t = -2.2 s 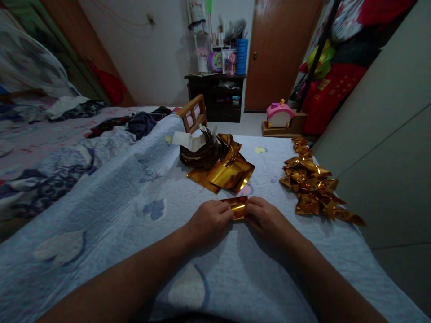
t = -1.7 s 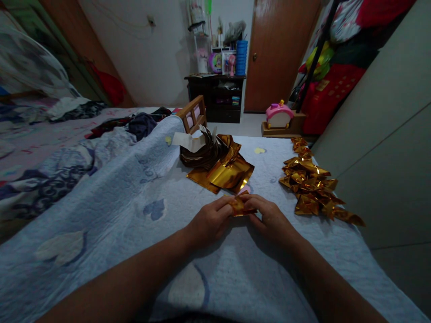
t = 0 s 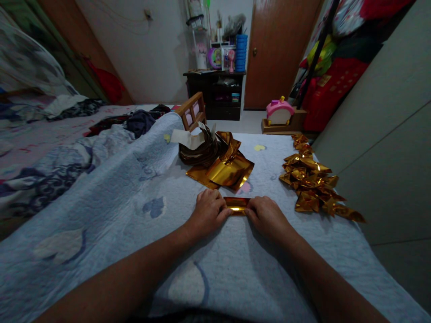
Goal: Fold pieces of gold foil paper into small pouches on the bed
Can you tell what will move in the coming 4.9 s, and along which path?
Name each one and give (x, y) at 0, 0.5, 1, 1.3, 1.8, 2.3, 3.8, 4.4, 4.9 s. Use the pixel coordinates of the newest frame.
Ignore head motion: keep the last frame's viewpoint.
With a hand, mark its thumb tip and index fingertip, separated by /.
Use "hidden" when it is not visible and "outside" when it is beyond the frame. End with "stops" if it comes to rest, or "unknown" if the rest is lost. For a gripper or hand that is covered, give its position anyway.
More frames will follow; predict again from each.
left hand: (230, 209)/(225, 212) (230, 210)/(224, 213) (229, 209)/(224, 212) (229, 210)/(224, 211) (233, 214)/(237, 213) (233, 224)/(234, 222) (228, 211)/(225, 210) stops
right hand: (248, 209)/(248, 214) (248, 210)/(249, 214) (248, 210)/(249, 213) (248, 209)/(250, 213) (250, 209)/(249, 211) (244, 217)/(239, 217) (234, 208)/(237, 211) (240, 210)/(241, 202) (253, 211)/(249, 197)

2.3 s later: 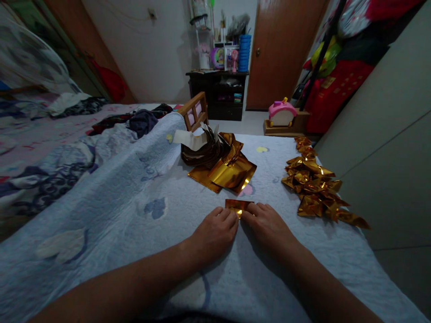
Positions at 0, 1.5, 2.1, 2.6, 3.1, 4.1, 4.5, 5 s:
gold foil sheet with white backing: (240, 208) (234, 208) (236, 209) (239, 210) (240, 210) (238, 208) (238, 200) (242, 202)
left hand: (235, 227)/(235, 225) (230, 213)/(226, 212) (228, 214)/(226, 210) (228, 214)/(227, 212) (229, 215)/(231, 215) (229, 214)/(231, 213) (236, 208)/(230, 205) (244, 215)/(239, 211)
right hand: (245, 220)/(241, 220) (236, 211)/(239, 214) (241, 213)/(242, 204) (255, 214)/(250, 200) (251, 215)/(249, 218) (253, 214)/(245, 209) (247, 208)/(246, 201) (238, 216)/(238, 204)

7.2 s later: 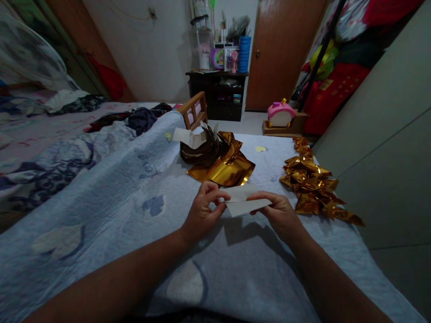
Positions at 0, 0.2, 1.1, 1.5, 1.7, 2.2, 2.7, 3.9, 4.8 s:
left hand: (224, 202)/(230, 199) (229, 207)/(232, 195) (232, 204)/(237, 204) (236, 209)/(237, 204) (235, 206)/(235, 207) (240, 220)/(236, 204) (237, 207)/(230, 207) stops
right hand: (250, 204)/(247, 201) (252, 201)/(249, 198) (252, 200)/(245, 198) (246, 202)/(248, 206) (244, 203)/(249, 204) (248, 201)/(256, 193) (245, 204)/(251, 201) (245, 203)/(241, 201) (238, 210)/(238, 198)

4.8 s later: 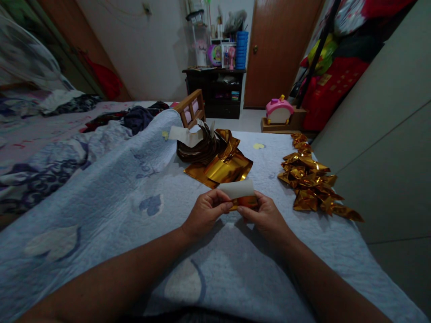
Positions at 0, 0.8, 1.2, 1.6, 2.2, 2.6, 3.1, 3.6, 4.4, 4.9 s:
left hand: (234, 205)/(228, 205) (234, 204)/(228, 205) (235, 206)/(228, 204) (236, 205)/(228, 204) (236, 206)/(227, 204) (237, 206)/(227, 204) (236, 206)/(225, 196) (236, 206)/(224, 190) (226, 203)/(222, 208) (228, 203)/(225, 207)
right hand: (235, 208)/(235, 195) (240, 202)/(239, 198) (245, 197)/(242, 200) (243, 199)/(242, 199) (242, 201)/(241, 198) (245, 198)/(242, 199) (246, 198)/(244, 201) (247, 194)/(245, 198) (239, 202)/(236, 199) (238, 203)/(234, 198)

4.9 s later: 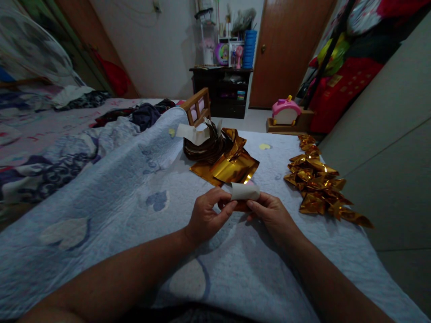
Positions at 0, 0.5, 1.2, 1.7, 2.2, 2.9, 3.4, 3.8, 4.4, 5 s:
gold foil sheet with white backing: (243, 196) (246, 193) (243, 193) (243, 193) (243, 197) (241, 207) (243, 207) (241, 208) (239, 208) (243, 208)
left hand: (235, 202)/(232, 206) (232, 197)/(232, 199) (233, 192)/(233, 196) (234, 192)/(229, 187) (234, 199)/(239, 199) (231, 208)/(237, 210) (237, 211)/(239, 217) (236, 212)/(237, 213) (235, 217)/(232, 210) (232, 216)/(232, 210)
right hand: (245, 202)/(240, 198) (247, 199)/(244, 197) (249, 200)/(245, 198) (249, 197)/(247, 200) (251, 199)/(257, 191) (251, 208)/(248, 209) (252, 206)/(249, 208) (247, 208)/(244, 211) (237, 211)/(245, 211) (248, 211)/(257, 199)

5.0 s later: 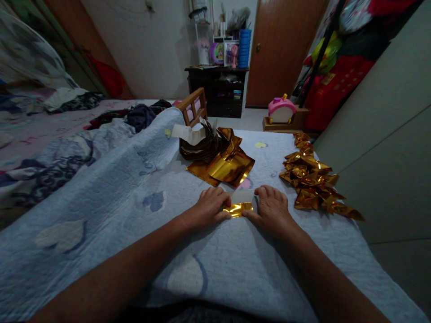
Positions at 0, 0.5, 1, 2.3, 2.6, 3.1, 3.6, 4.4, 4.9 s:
left hand: (229, 215)/(229, 208) (229, 215)/(228, 209) (235, 219)/(233, 209) (223, 215)/(235, 213) (241, 228)/(240, 222) (237, 219)/(240, 221) (237, 215)/(235, 217) stops
right hand: (245, 209)/(253, 197) (253, 210)/(251, 202) (244, 210)/(241, 212) (245, 219)/(240, 220) (246, 219)/(241, 222) (246, 219)/(244, 223) (248, 213)/(247, 220) stops

